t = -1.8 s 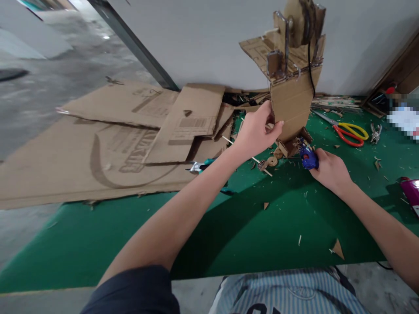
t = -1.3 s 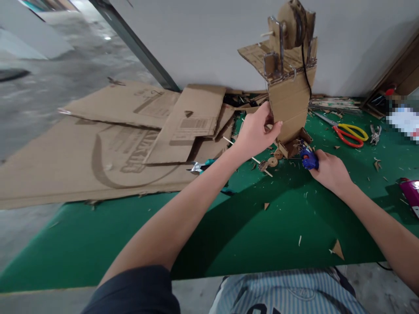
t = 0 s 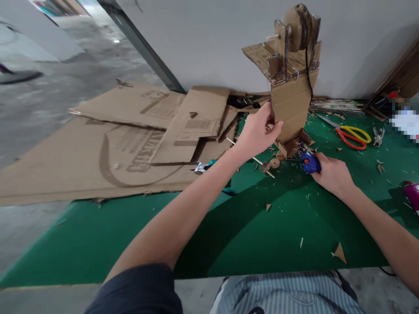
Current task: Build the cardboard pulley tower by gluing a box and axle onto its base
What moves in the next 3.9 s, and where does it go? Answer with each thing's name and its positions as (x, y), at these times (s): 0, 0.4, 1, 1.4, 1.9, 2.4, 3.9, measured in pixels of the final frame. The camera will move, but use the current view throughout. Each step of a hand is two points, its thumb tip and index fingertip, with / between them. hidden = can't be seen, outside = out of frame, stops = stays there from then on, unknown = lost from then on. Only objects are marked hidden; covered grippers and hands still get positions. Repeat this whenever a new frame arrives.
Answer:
blue hot glue gun: (310, 162) (312, 160) (311, 161) (311, 160) (310, 162) (310, 163) (331, 154)
right hand: (314, 168)/(314, 160) (314, 166)/(317, 162) (314, 166)/(317, 165) (314, 166)/(318, 165) (314, 167)/(318, 165) (314, 168)/(316, 164) (317, 155)/(321, 161)

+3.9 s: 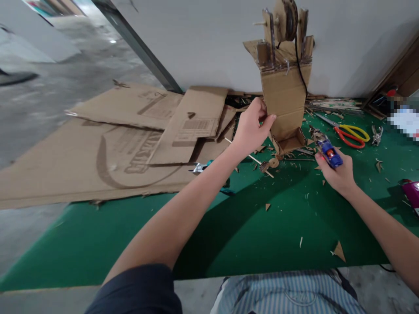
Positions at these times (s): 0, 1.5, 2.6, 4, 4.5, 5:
cardboard pulley tower: (285, 85) (279, 86) (272, 85) stops
blue hot glue gun: (329, 154) (316, 150) stops
wooden skewer axle with cardboard spool: (253, 158) (253, 158) (253, 158) (261, 127) (260, 129) (261, 131)
left hand: (272, 117)/(269, 111) (267, 111)/(265, 111) (246, 147)/(248, 147) (272, 127)/(275, 128) (274, 127)/(273, 131) (274, 130)/(276, 129)
right hand: (315, 154)/(319, 160) (321, 155)/(323, 144) stops

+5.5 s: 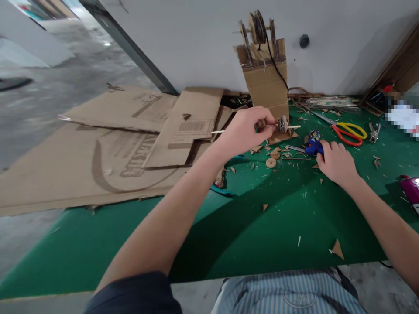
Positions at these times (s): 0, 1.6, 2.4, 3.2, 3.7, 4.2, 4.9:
cardboard pulley tower: (266, 84) (266, 84) (266, 83) (265, 100) (263, 102) (258, 81) (248, 82)
blue hot glue gun: (314, 148) (317, 145) (320, 142) (317, 140) (315, 138) (319, 135) (319, 135)
wooden skewer axle with cardboard spool: (259, 129) (261, 158) stops
left hand: (270, 129)/(272, 130) (267, 152)/(266, 151) (265, 102)/(264, 96) (250, 90)/(253, 98) (243, 100)/(247, 100) (228, 78)/(231, 77) unknown
right hand: (320, 154)/(321, 142) (324, 152)/(326, 141) (328, 149)/(328, 137) (324, 144)/(320, 133) (317, 145)/(314, 135) (294, 136)/(296, 125) (317, 106)/(311, 101)

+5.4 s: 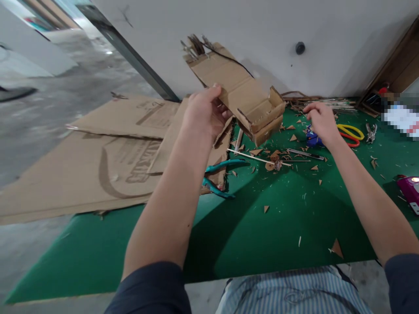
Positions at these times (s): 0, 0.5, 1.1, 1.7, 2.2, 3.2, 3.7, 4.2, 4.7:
cardboard pulley tower: (239, 92) (246, 100) (255, 109) (263, 115) stops
right hand: (309, 113)/(300, 112) (287, 142)/(282, 140) (293, 142)/(304, 141) (290, 138)/(299, 133) (290, 139)/(299, 136) (291, 139)/(301, 138) (291, 139)/(301, 138) (292, 139)/(300, 139) (291, 138)/(297, 139)

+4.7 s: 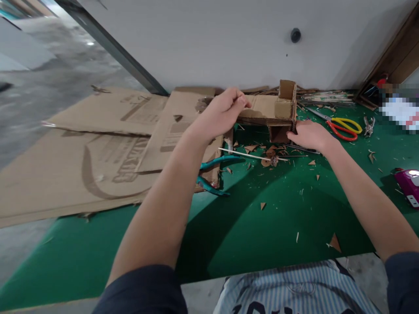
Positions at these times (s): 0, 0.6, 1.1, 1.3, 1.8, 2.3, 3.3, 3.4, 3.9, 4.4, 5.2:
wooden skewer axle with cardboard spool: (255, 156) (255, 156) (255, 156) (255, 156) (255, 156) (258, 151) (280, 152) (285, 152) (292, 149) (292, 145) (291, 145)
small cardboard disc: (266, 162) (266, 162) (266, 162) (266, 162) (266, 162) (266, 162) (266, 162) (266, 162) (264, 155) (260, 136) (263, 138)
left hand: (242, 98)/(246, 106) (246, 109)/(255, 94) (263, 115)/(279, 103) (266, 114)/(280, 104) (267, 134)/(265, 136) (266, 159)/(264, 159) (269, 151)/(268, 148) (267, 157)/(262, 149) (265, 160)/(264, 154) (261, 143)/(261, 131) (263, 144)/(264, 133)
right hand: (287, 133)/(294, 133) (296, 158)/(296, 158) (306, 154)/(305, 153) (304, 154)/(301, 153) (300, 150)/(293, 149) (282, 169)/(277, 157) (297, 157)/(297, 159) (301, 155)/(301, 157) (309, 151)/(304, 151) stops

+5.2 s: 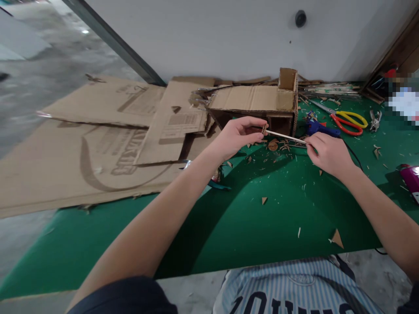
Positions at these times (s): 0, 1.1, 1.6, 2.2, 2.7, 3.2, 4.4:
wooden skewer axle with cardboard spool: (295, 139) (294, 144) (297, 145) (296, 143) (292, 148) (289, 144) (284, 142)
small cardboard disc: (264, 130) (290, 144) (296, 145) (297, 143) (288, 146) hidden hidden
small cardboard disc: (273, 146) (273, 146) (268, 141) (266, 136) (264, 135) hidden hidden
left hand: (265, 137)/(266, 125) (272, 151)/(276, 134) (268, 144)/(271, 137) (267, 142)/(269, 135) (261, 137)/(265, 133) (276, 146)/(287, 136) (285, 150)/(288, 140)
right hand: (310, 144)/(306, 145) (305, 148)/(302, 150) (311, 147)/(310, 151) (310, 147)/(309, 150) (302, 153)/(301, 157) (302, 154)/(299, 159) (299, 151)/(293, 148)

